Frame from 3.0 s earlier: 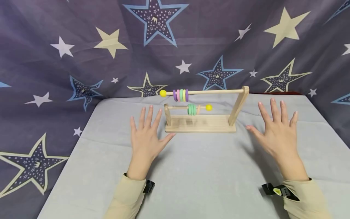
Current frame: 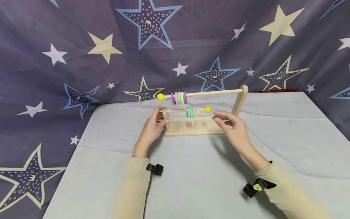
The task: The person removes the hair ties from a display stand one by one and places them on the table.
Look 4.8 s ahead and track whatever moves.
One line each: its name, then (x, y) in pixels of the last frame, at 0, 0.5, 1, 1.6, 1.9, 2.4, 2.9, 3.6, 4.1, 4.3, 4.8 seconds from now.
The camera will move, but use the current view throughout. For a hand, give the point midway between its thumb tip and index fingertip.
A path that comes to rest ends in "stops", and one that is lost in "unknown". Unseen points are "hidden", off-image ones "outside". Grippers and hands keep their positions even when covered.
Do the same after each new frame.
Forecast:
peach hair tie: (197, 112) (197, 112) (197, 112) (202, 112) (204, 112) (208, 110) (213, 110) (210, 117) (198, 124) (194, 126) (179, 132)
right hand: (211, 116) (199, 117) (193, 116) (196, 116) (200, 115) (205, 114) (208, 113) (206, 121) (195, 128) (191, 130) (178, 136)

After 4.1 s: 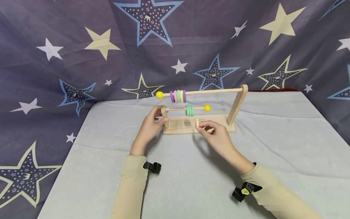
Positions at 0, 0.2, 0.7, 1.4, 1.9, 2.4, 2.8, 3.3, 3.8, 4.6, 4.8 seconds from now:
peach hair tie: (197, 123) (193, 125) (178, 131) (170, 140) stops
green hair tie: (193, 111) (193, 111) (193, 111) (193, 111) (193, 111) (193, 111) (193, 111) (193, 111) (193, 111) (199, 110) (200, 110)
right hand: (194, 127) (190, 128) (177, 135) (169, 144) (169, 144) (177, 135) (189, 123) (192, 117) (188, 116) (195, 114) (196, 115)

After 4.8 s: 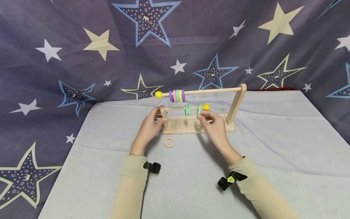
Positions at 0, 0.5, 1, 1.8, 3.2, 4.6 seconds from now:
green hair tie: (199, 110) (204, 109) (206, 109) (209, 112) (189, 132) (181, 141)
right hand: (195, 115) (200, 113) (203, 112) (205, 117) (189, 137) (181, 143)

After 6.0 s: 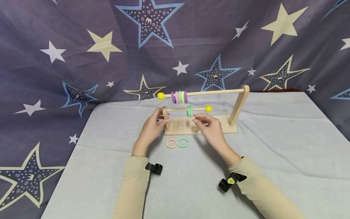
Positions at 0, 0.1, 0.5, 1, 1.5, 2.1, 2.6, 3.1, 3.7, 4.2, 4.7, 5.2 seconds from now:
green hair tie: (191, 111) (191, 111) (191, 111) (192, 111) (195, 112) (200, 111) (205, 111) (207, 110) (211, 109) (214, 111) (213, 112) (207, 120)
right hand: (191, 118) (190, 118) (188, 117) (187, 117) (190, 117) (197, 116) (201, 115) (203, 115) (208, 114) (211, 115) (211, 118) (206, 125)

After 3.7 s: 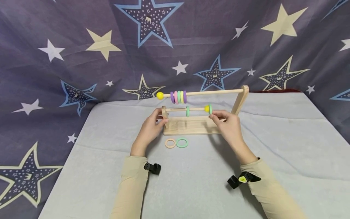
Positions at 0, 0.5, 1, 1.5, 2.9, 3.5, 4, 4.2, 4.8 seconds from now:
green hair tie: (211, 109) (213, 111) (213, 112) (206, 120) (196, 140) stops
right hand: (207, 114) (210, 115) (211, 118) (205, 125) (197, 144) (194, 145) (194, 138) (194, 135) (197, 123)

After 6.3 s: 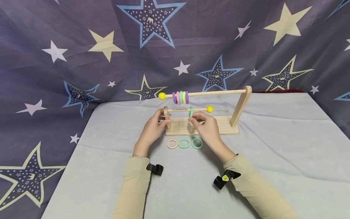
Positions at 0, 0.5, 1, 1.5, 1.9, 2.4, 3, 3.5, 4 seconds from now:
green hair tie: (191, 112) (197, 112) (203, 112) (208, 110) (210, 110) (210, 110) (217, 110) (215, 113) (214, 121)
right hand: (187, 117) (192, 116) (200, 116) (205, 115) (206, 115) (209, 114) (212, 113) (212, 117) (212, 125)

